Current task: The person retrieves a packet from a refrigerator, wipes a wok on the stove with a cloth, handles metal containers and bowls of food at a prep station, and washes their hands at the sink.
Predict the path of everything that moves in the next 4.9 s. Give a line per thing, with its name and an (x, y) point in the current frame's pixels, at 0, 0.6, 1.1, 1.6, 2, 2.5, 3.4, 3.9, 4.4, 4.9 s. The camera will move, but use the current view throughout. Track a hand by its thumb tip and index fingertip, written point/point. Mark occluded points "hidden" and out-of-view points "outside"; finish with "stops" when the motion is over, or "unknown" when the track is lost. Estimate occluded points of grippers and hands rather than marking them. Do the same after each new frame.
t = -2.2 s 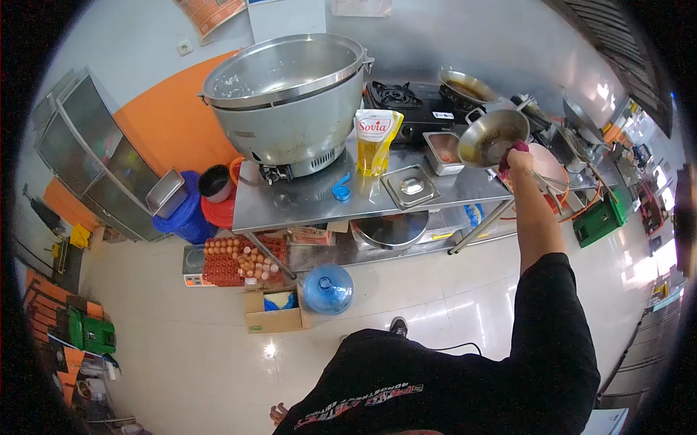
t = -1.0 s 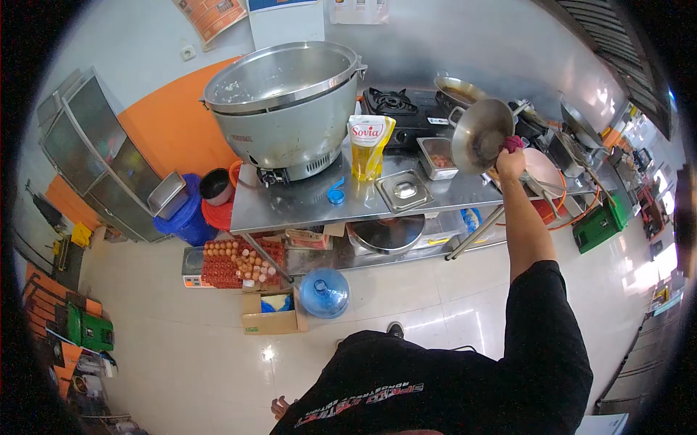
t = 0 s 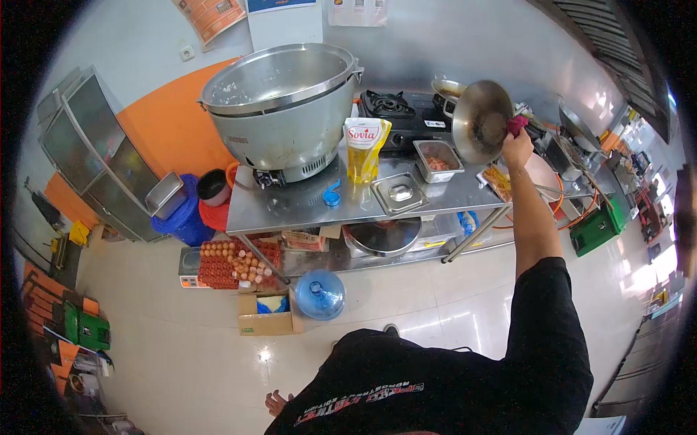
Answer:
steel wok with two loop handles: (482, 122) (466, 108) (454, 117) (449, 121) (451, 123) (453, 127) (460, 125) (461, 122) (451, 123) (446, 118)
maroon cloth: (516, 126) (499, 96) (480, 100) (482, 106) (488, 114) (493, 123) (500, 122) (500, 122) (493, 120) (487, 113)
left hand: (292, 396)/(276, 390) (299, 400)/(283, 395) (306, 397)/(290, 391) (314, 395)/(298, 390) (315, 394)/(298, 388) (315, 394)/(298, 389) (322, 389)/(305, 384) (338, 382)/(319, 380) (321, 369)/(304, 363) (294, 348)/(279, 340)
right hand: (512, 130)/(517, 125) (500, 102)/(503, 94) (486, 107)/(485, 91) (489, 115)/(487, 98) (498, 120)/(497, 111) (504, 125)/(502, 118) (507, 128)/(506, 117) (506, 127)/(507, 118) (503, 127)/(500, 114) (495, 117)/(494, 108)

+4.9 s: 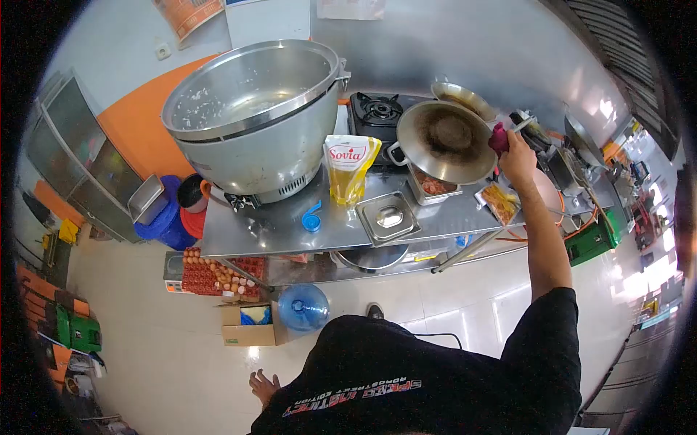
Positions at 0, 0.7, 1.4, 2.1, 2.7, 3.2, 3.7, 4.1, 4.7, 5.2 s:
steel wok with two loop handles: (448, 141) (446, 134) (431, 83) (385, 86) (389, 92) stops
maroon cloth: (499, 139) (499, 133) (480, 73) (425, 86) (411, 116) (409, 117) (411, 117) (415, 112) (454, 107) (476, 188)
left hand: (274, 375)/(259, 367) (296, 357)/(281, 351) (298, 361)/(281, 356) (309, 390)/(297, 390) unknown
right hand: (508, 146)/(508, 134) (507, 135)/(507, 121) (484, 71)/(484, 62) (421, 78)/(428, 82) (419, 99)/(417, 101) (424, 101)/(416, 112) (425, 100)/(417, 112) (431, 100)/(427, 116) (461, 91)/(458, 96) (491, 171)/(493, 171)

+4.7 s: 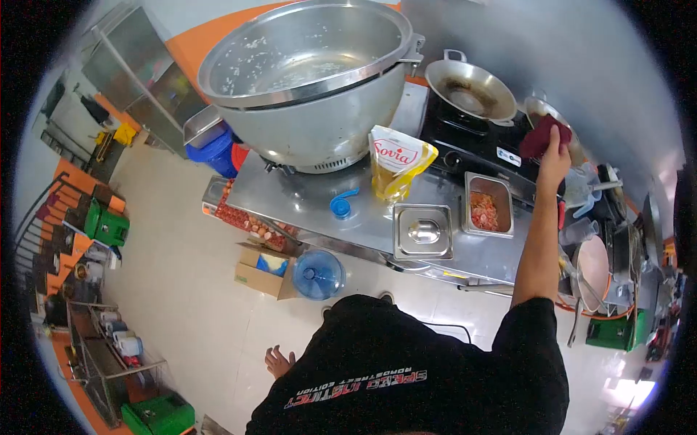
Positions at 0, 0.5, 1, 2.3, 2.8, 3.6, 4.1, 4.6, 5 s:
maroon cloth: (542, 137) (532, 235) stops
square steel container of chopped red food: (488, 204) (488, 204) (494, 206) (490, 214) (495, 233) (499, 342) (510, 422) outside (575, 430)
square steel lid: (424, 232) (424, 232) (424, 232) (424, 232) (424, 232) (472, 254) (506, 408) (529, 426) (563, 423)
left hand: (292, 351)/(275, 343) (289, 336)/(277, 327) (327, 308)/(318, 293) (365, 283)/(361, 273) (397, 255)/(399, 258) (455, 292)/(454, 288) (495, 415)/(497, 416) (541, 422)/(543, 412) (576, 411)/(573, 411)
right hand: (555, 126)/(550, 130) (553, 232)/(556, 230) (515, 228)/(508, 231) (504, 240)/(502, 240) (505, 254)/(510, 251) (495, 358)/(501, 354) (496, 430)/(502, 426) outside outside

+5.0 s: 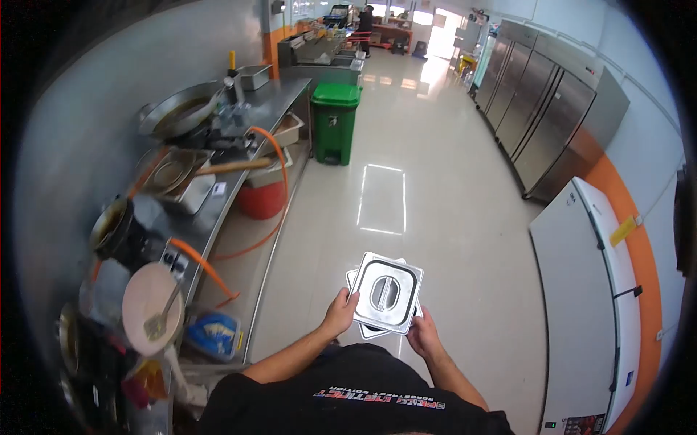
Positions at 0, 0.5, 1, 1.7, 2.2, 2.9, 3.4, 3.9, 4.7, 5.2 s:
square steel container of chopped red food: (386, 299) (426, 167) (416, 106) (429, 72) (414, 58) (402, 44) (384, 38) (370, 36) (344, 31) (341, 31)
square steel lid: (386, 291) (420, 176) (415, 113) (429, 76) (413, 60) (402, 46) (384, 40) (370, 37) (344, 32) (341, 32)
left hand: (353, 291)/(353, 294) (404, 172)/(399, 174) (408, 115)/(400, 113) (422, 76)/(419, 78) (409, 60)/(406, 62) (398, 48)/(396, 48) (379, 39)/(377, 41) (362, 55)/(361, 56) (320, 35)/(319, 36) (318, 37)/(317, 38)
right hand: (412, 313)/(411, 301) (447, 183)/(437, 187) (427, 116)/(427, 120) (436, 78)/(436, 82) (420, 62)/(421, 64) (407, 48)/(407, 48) (389, 41)/(388, 41) (374, 38)/(373, 38) (347, 33)/(347, 33) (344, 32)/(344, 33)

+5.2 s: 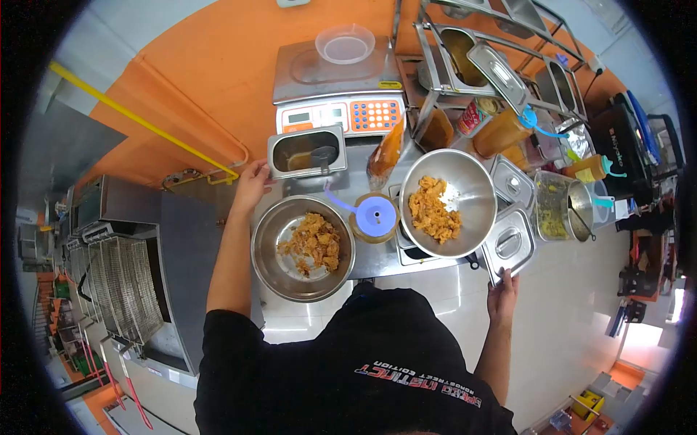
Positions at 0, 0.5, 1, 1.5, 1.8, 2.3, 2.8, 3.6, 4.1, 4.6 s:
square steel container of chopped red food: (507, 248) (507, 233) stops
square steel lid: (509, 246) (507, 231) stops
steel bowl of orange fried pieces: (448, 203) (448, 203) (447, 204) (459, 190) (489, 185) (476, 189) (444, 214) (444, 212) (443, 218) (443, 218)
left hand: (268, 163)/(271, 160) (269, 156)/(271, 152) (267, 165)/(265, 159) (261, 177)/(255, 165) (252, 186)/(244, 170) (259, 182)/(256, 168) (266, 165)/(262, 154) (272, 163)/(272, 155) (231, 199)/(247, 197) (223, 236)/(246, 227)
right hand: (512, 268)/(512, 264) (510, 254)/(502, 251) (494, 233)/(496, 224) (497, 222)/(500, 210) (518, 219)/(525, 206) (508, 224)/(516, 211) (484, 251)/(492, 233) (489, 231)/(498, 221) (491, 199)/(491, 184) (487, 203)/(482, 195)

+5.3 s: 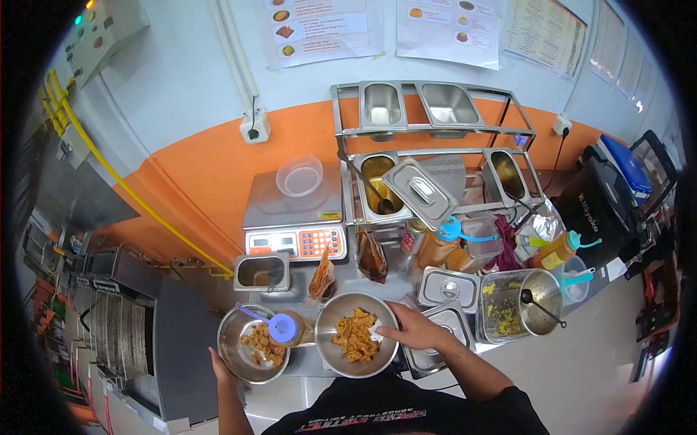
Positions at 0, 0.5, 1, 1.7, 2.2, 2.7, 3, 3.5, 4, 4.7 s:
empty narrow steel pan: (381, 107) (381, 107) (379, 97) (353, 91) (172, 362) outside outside outside outside hidden
left hand: (209, 345)/(230, 337) (205, 361)/(224, 353) (223, 415)/(234, 411) outside outside/(198, 423) outside outside outside unknown
right hand: (380, 328)/(381, 302) (400, 296)/(403, 258) (355, 114)/(390, 85) (345, 131)/(373, 71) (184, 429)/(144, 340) outside outside outside unknown

